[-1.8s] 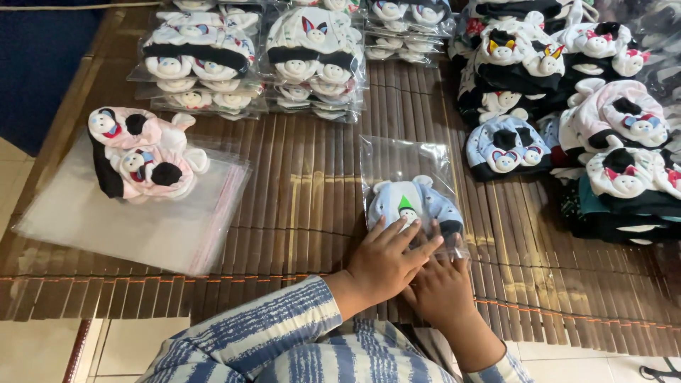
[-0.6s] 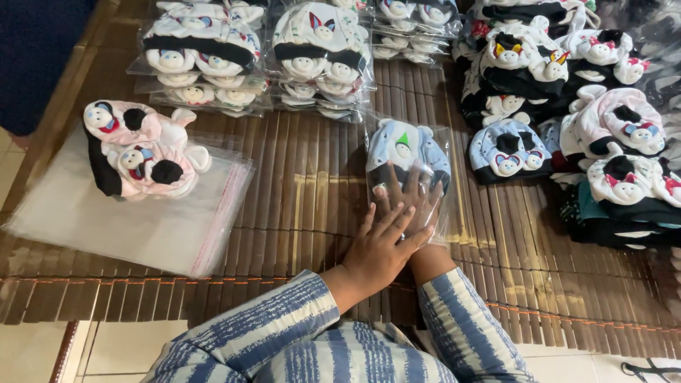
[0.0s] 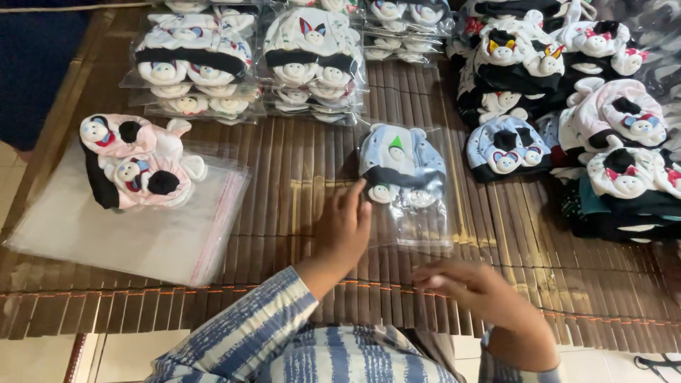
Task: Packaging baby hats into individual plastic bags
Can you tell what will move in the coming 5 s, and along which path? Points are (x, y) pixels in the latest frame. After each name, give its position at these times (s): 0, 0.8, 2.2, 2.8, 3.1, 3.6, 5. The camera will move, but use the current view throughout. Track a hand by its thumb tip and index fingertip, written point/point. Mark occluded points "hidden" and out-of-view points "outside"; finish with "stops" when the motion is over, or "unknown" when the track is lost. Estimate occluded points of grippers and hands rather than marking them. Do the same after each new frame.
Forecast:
blue baby hat set with green-capped face: (401, 166) (395, 176) (394, 177) (397, 183) (389, 182) (393, 186) (400, 177)
clear plastic bag: (405, 185) (394, 199) (389, 204) (392, 205) (388, 207) (390, 209) (396, 196)
left hand: (365, 205)/(361, 180) (339, 200)/(335, 182) (389, 179)/(388, 146) (374, 160)/(375, 134) (334, 193)/(327, 205) (334, 213)/(335, 214) (339, 197)/(344, 197)
right hand: (435, 283)/(421, 278) (443, 222)/(443, 218) (395, 173)/(396, 147) (430, 171)/(457, 144) (442, 221)/(443, 220) (442, 230)/(442, 229) (453, 222)/(451, 220)

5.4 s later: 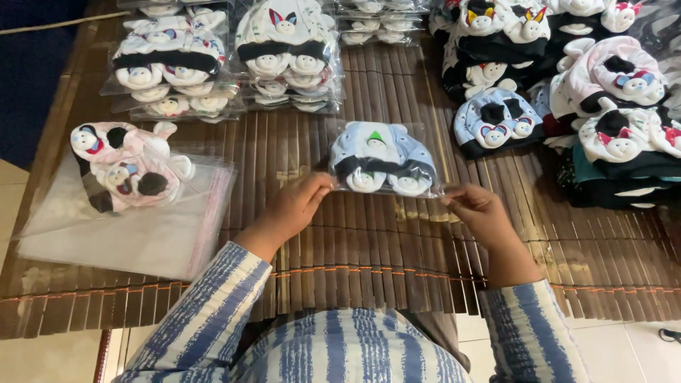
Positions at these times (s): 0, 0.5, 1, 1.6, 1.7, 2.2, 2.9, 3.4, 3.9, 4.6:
blue baby hat set with green-capped face: (382, 159) (380, 173) (382, 176) (383, 179) (385, 177) (382, 175) (380, 178) (381, 178) stops
clear plastic bag: (383, 163) (380, 175) (382, 178) (383, 180) (385, 178) (382, 175) (380, 178) (381, 178) (379, 181) (382, 184)
left hand: (329, 189)/(331, 185) (329, 209)/(330, 205) (327, 214)/(329, 210) (338, 166)/(339, 165) (369, 157)/(367, 135) (381, 162)/(377, 136) (379, 164)/(376, 138) (378, 165)/(376, 139) (375, 165)/(375, 140) (350, 146)/(351, 126)
right hand: (444, 205)/(446, 196) (439, 214)/(440, 214) (434, 220)/(438, 217) (430, 181)/(438, 170) (398, 162)/(408, 138) (383, 164)/(385, 138) (382, 166)/(383, 139) (383, 169)/(383, 141) (382, 168)/(385, 145) (420, 146)/(411, 134)

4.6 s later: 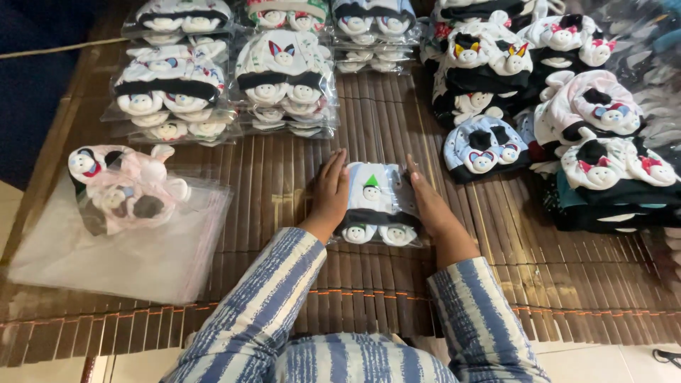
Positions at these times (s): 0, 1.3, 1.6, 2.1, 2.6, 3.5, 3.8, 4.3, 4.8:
blue baby hat set with green-capped face: (376, 203) (381, 198) (388, 170) (384, 116) (375, 99) (379, 103) stops
clear plastic bag: (377, 204) (382, 198) (389, 169) (385, 116) (377, 99) (381, 103) stops
blue baby hat with mouse face: (485, 148) (485, 148) (485, 148) (485, 148) (485, 148) (481, 140) (472, 145) (356, 206) (348, 206)
blue baby bootie: (480, 150) (480, 150) (480, 150) (480, 150) (480, 150) (475, 144) (462, 155) (340, 211) (334, 215)
blue baby bootie: (507, 145) (507, 145) (507, 145) (507, 145) (507, 145) (499, 136) (488, 148) (370, 208) (365, 211)
left hand: (345, 168)/(346, 148) (349, 195)/(342, 186) (360, 172)/(352, 156) (360, 180)/(353, 146) (359, 188)/(359, 158) (358, 186)/(358, 161) (356, 185)/(356, 161) (323, 170)/(334, 162) (341, 238)/(347, 206)
right hand: (411, 168)/(403, 157) (368, 252)/(367, 214) (395, 229)/(379, 186) (387, 157)/(378, 130) (383, 137)/(372, 115) (474, 175)/(472, 146) (468, 166)/(474, 161) (333, 236)/(339, 213) (362, 241)/(355, 208)

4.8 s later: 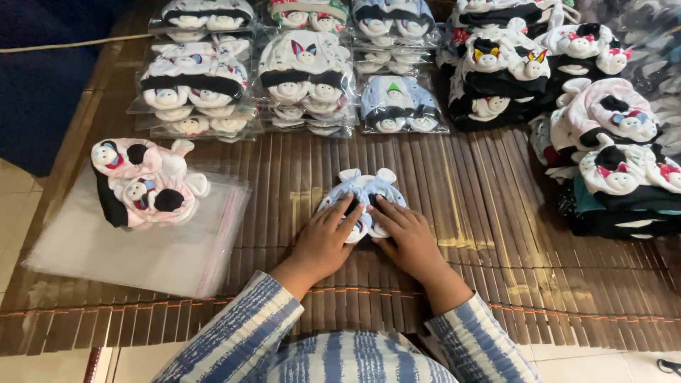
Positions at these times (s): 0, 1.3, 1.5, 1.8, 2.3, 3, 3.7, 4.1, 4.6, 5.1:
blue baby hat with mouse face: (364, 204) (369, 211) (369, 211) (370, 211) (364, 207) (371, 195) (374, 197) (382, 195) stops
blue baby bootie: (349, 213) (301, 199) (301, 199) (301, 199) (301, 199) (301, 199) (301, 199) (291, 196) (300, 187) (365, 203)
blue baby bootie: (381, 210) (421, 196) (419, 196) (423, 194) (401, 204) (398, 224) (398, 227) (403, 222) stops
left hand: (354, 237)/(362, 204) (358, 238)/(373, 211) (355, 235)/(373, 212) (351, 236)/(367, 218) (361, 200)/(364, 194) (374, 211)/(376, 204) (369, 214)/(380, 201) (377, 228)/(384, 205) (375, 202)/(375, 185) (357, 216)/(359, 195)
right hand: (375, 240)/(370, 207) (419, 227)/(414, 197) (418, 225)/(413, 197) (426, 219)/(424, 193) (403, 235)/(408, 201) (404, 230)/(392, 221) (409, 233)/(402, 221) (307, 223)/(294, 186) (311, 197)/(300, 174) (368, 228)/(359, 201)

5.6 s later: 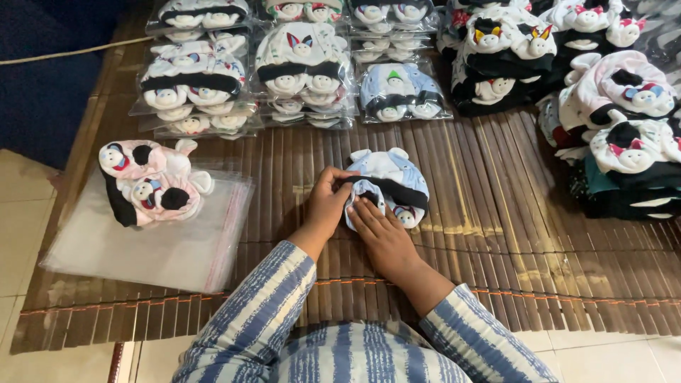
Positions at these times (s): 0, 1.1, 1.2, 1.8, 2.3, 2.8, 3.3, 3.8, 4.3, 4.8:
blue baby hat with mouse face: (388, 183) (381, 188) (380, 186) (381, 187) (381, 192) (380, 190) (377, 194) (371, 197) stops
blue baby bootie: (364, 205) (358, 222) (363, 222) stops
left hand: (350, 185)/(352, 178) (342, 212)/(351, 203) (342, 210)/(350, 205) (340, 208)/(342, 211) (341, 217)/(346, 215) (377, 192)/(378, 165) (375, 200)/(370, 164) (208, 253)/(184, 241) (198, 253)/(186, 247) (189, 245)/(185, 234)
right hand: (363, 230)/(347, 206) (375, 239)/(366, 223) (396, 229)/(385, 218) (425, 217)/(422, 205) (423, 232)/(420, 219) (385, 188)/(382, 168) (379, 199)/(374, 172) (390, 182)/(383, 162) (248, 254)/(246, 248) (198, 222)/(213, 224)

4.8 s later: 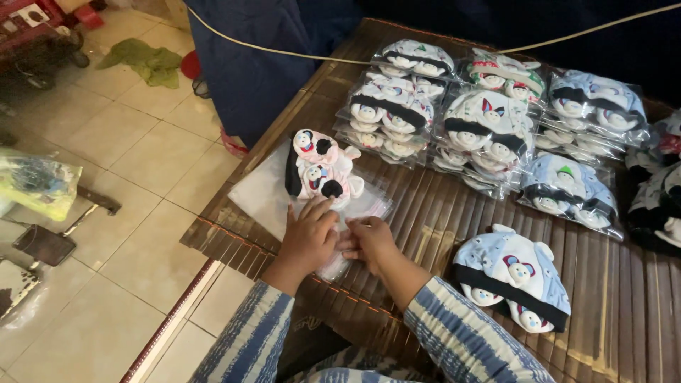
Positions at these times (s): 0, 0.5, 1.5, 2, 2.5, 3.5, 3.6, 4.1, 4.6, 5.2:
blue baby hat with mouse face: (512, 276) (512, 276) (512, 276) (526, 270) (543, 279) (583, 290) (585, 292) (582, 285) (590, 277) (583, 283)
blue baby bootie: (481, 295) (481, 295) (481, 295) (481, 295) (517, 306) (574, 333) (580, 335) hidden hidden hidden
blue baby bootie: (533, 319) (533, 319) (533, 319) (533, 319) (581, 325) (640, 336) (644, 336) hidden hidden hidden
clear plastic bag: (314, 218) (358, 247) (449, 258) (462, 249) (461, 245) (480, 237) (480, 237) (480, 237) (480, 237) (479, 247)
left hand: (335, 232)/(337, 222) (346, 226)/(346, 205) (408, 289)/(423, 262) (456, 272)/(438, 249) (468, 273)/(460, 239) (547, 299)/(570, 299) (557, 304)/(572, 301) (574, 321)/(579, 305) (585, 302)/(577, 301) (474, 318)/(481, 280)
right hand: (348, 217)/(352, 223) (416, 251)/(415, 246) (488, 317)/(472, 308) (577, 288)/(587, 311) (584, 298)/(597, 293) (597, 303)/(626, 301) (598, 302)/(627, 303) (602, 296)/(626, 264) (572, 331)/(612, 288) (591, 322)/(614, 294)

